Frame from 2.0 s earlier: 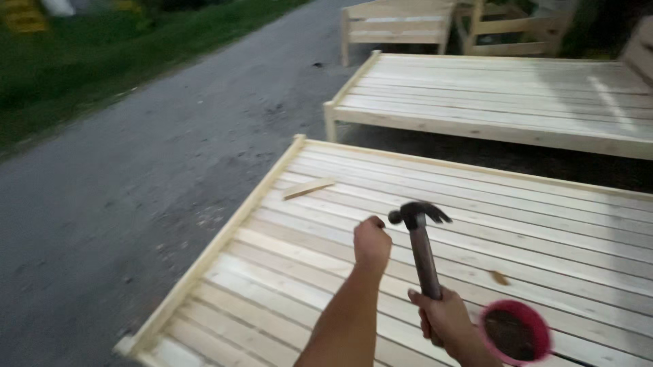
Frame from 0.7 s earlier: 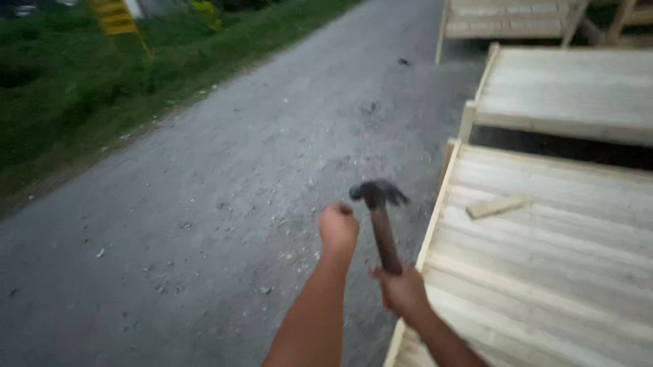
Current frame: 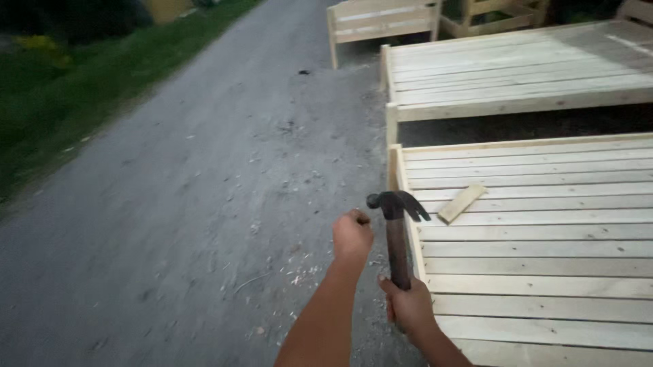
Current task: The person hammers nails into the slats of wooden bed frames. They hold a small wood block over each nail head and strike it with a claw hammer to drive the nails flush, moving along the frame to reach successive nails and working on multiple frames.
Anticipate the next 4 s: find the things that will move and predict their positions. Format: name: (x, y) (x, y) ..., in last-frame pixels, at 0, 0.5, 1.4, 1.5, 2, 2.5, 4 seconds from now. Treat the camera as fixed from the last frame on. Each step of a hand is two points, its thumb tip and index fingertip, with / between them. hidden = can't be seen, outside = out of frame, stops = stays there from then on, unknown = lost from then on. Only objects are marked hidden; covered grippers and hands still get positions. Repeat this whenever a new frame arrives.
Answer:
claw hammer: (396, 236) (446, 190) (549, 229) (550, 237) (520, 264) (505, 276) (496, 272)
small metal nail: hidden hidden hidden hidden (520, 223) (508, 237) (504, 244)
left hand: (365, 221)/(368, 215) (427, 174)/(427, 173) (548, 202)/(547, 202) (551, 212)/(552, 211) (520, 233)/(522, 234) (512, 243)/(512, 243) (505, 253)/(507, 254)
right hand: (380, 278)/(391, 296) (426, 219)/(431, 231) (514, 238)/(513, 250) (513, 243)/(512, 256) (484, 260)/(483, 274) (476, 274)/(471, 285) (472, 273)/(470, 284)

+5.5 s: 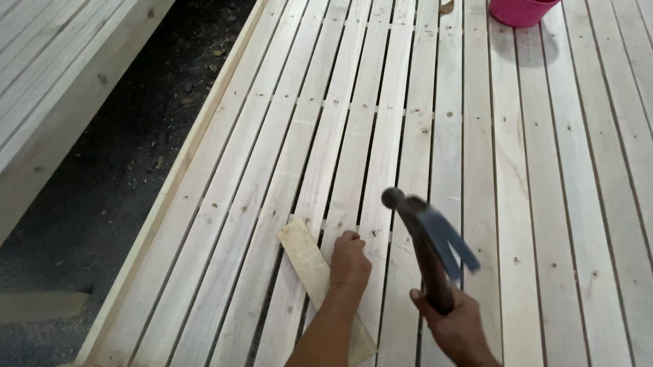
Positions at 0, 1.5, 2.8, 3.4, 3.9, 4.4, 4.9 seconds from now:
claw hammer: (428, 250) (406, 253) (429, 222) (407, 257) (378, 268) (312, 264) (288, 282)
tapered wood block: (318, 280) (318, 280) (318, 280) (318, 280) (300, 277) (251, 293) (232, 325)
left hand: (358, 249)/(362, 243) (361, 256)/(367, 249) (345, 269)/(352, 261) (341, 273)/(336, 254) (334, 309)/(323, 262) (290, 301)/(260, 283) (268, 311)/(253, 290)
right hand: (413, 290)/(421, 295) (411, 297)/(423, 296) (413, 276)/(427, 283) (414, 295)/(425, 289) (375, 325)/(390, 329) (314, 322)/(328, 326) (288, 340)/(305, 340)

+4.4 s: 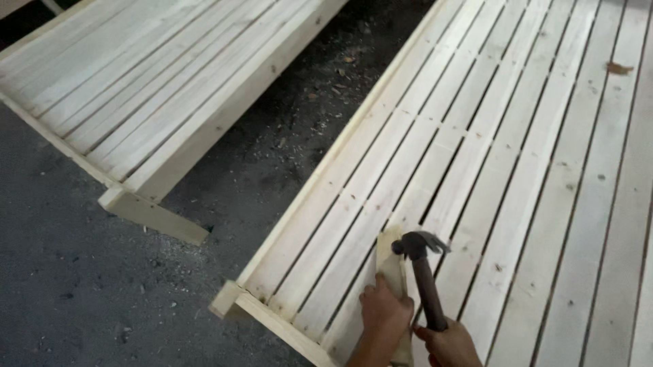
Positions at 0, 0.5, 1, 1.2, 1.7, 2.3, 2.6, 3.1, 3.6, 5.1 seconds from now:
claw hammer: (423, 275) (398, 283) (430, 302) (456, 322) (466, 346) (462, 360) (487, 359) (509, 348) (488, 346) outside
tapered wood block: (394, 282) (375, 301) (366, 318) (362, 321) (386, 339) (443, 316) (441, 314) (433, 310) (434, 316) (446, 328)
left hand: (408, 300)/(378, 275) (387, 301)/(368, 279) (380, 301)/(375, 290) (369, 306)/(379, 316) (402, 310)/(397, 319) (438, 351)/(444, 291) (449, 352)/(452, 289) (437, 346)/(442, 283) (434, 346)/(440, 285) (442, 359)/(451, 297)
right hand: (415, 326)/(428, 335) (390, 333)/(403, 339) (425, 360)/outside outside outside outside outside outside outside outside

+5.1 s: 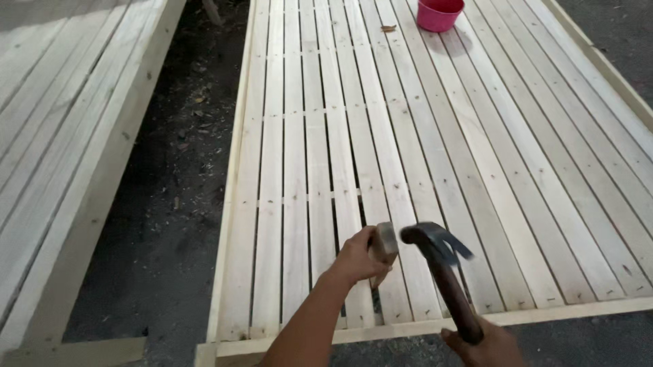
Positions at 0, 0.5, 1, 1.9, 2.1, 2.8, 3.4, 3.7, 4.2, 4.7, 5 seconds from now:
claw hammer: (444, 275) (456, 302) (425, 276) (442, 278) (425, 279) (427, 270) (428, 267) (423, 272) (422, 269) (446, 264) (431, 269)
tapered wood block: (384, 251) (398, 246) (384, 250) (378, 255) (378, 257) (380, 260) (375, 261) stops
left hand: (392, 270)/(375, 228) (407, 272)/(394, 231) (395, 275)/(379, 233) (391, 278)/(378, 234) (392, 279)/(376, 235) (391, 280)/(370, 240) (374, 283)/(354, 244) (357, 288)/(336, 251) (345, 303)/(328, 265) (324, 300)/(317, 267) (325, 295)/(323, 270)
right hand: (448, 327)/(462, 331) (445, 341)/(456, 346) (432, 327)/(446, 322) (433, 330)/(447, 324) (434, 337)/(448, 331) (438, 327)/(454, 325) (433, 321)/(450, 327) (430, 326)/(448, 331) (428, 325)/(446, 332) (449, 311)/(463, 316) (448, 316)/(460, 312)

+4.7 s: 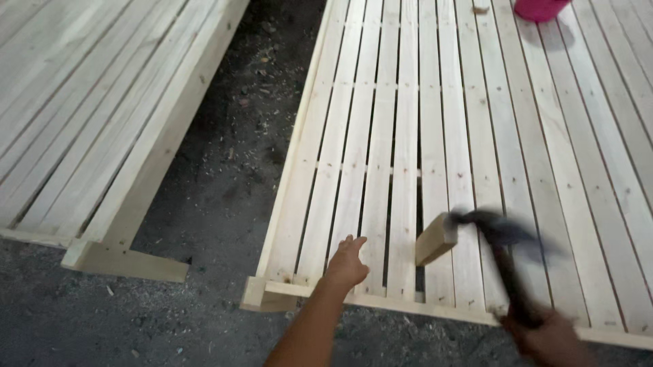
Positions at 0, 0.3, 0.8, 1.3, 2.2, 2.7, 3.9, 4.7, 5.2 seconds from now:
claw hammer: (503, 261) (479, 265) (469, 295) (459, 288) (435, 281) (433, 283) (436, 285) (478, 290) (485, 271)
tapered wood block: (436, 241) (436, 241) (436, 241) (436, 241) (436, 241) (436, 241) (436, 241) (436, 241) (430, 224)
left hand: (365, 269)/(363, 238) (366, 265)/(367, 242) (362, 268)/(371, 253) (356, 269)/(363, 252) (361, 257)/(367, 246) (364, 257)/(370, 244) (361, 255)/(366, 242) (459, 255)/(423, 206) (434, 236)/(421, 214)
right hand: (496, 307)/(510, 316) (489, 314)/(502, 314) (489, 309)/(498, 299) (490, 317)/(488, 303) (476, 313)/(469, 304) (479, 313)/(472, 307) (485, 302)/(477, 300) (531, 308)/(519, 305) (516, 319)/(516, 309)

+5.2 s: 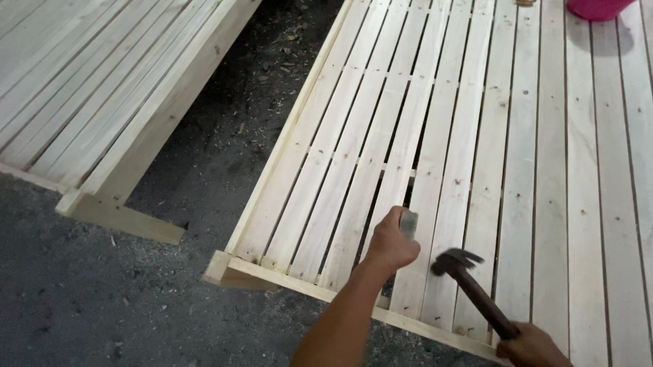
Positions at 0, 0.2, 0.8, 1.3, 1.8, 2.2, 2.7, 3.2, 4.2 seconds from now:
claw hammer: (472, 288) (468, 287) (462, 291) (457, 292) (457, 288) (471, 295) (506, 231) (479, 266) (497, 261)
tapered wood block: (407, 227) (418, 208) (408, 277) (398, 283) (403, 288) (420, 281) (431, 244) (439, 233) (450, 237)
left hand: (415, 241)/(407, 216) (424, 221)/(414, 194) (418, 254)/(411, 268) (407, 267)/(405, 284) (414, 285)/(408, 298) (429, 271)/(429, 288) (431, 214)/(437, 230) (434, 199)/(452, 210) (439, 215)/(458, 220)
right hand: (494, 346)/(498, 334) (471, 343)/(484, 342) (462, 344)/(474, 344) (458, 337)/(475, 348) (459, 338)/(466, 345) (454, 345)/(462, 354) (487, 304)/(494, 306) (499, 340)/(507, 321) (511, 343)/(517, 336)

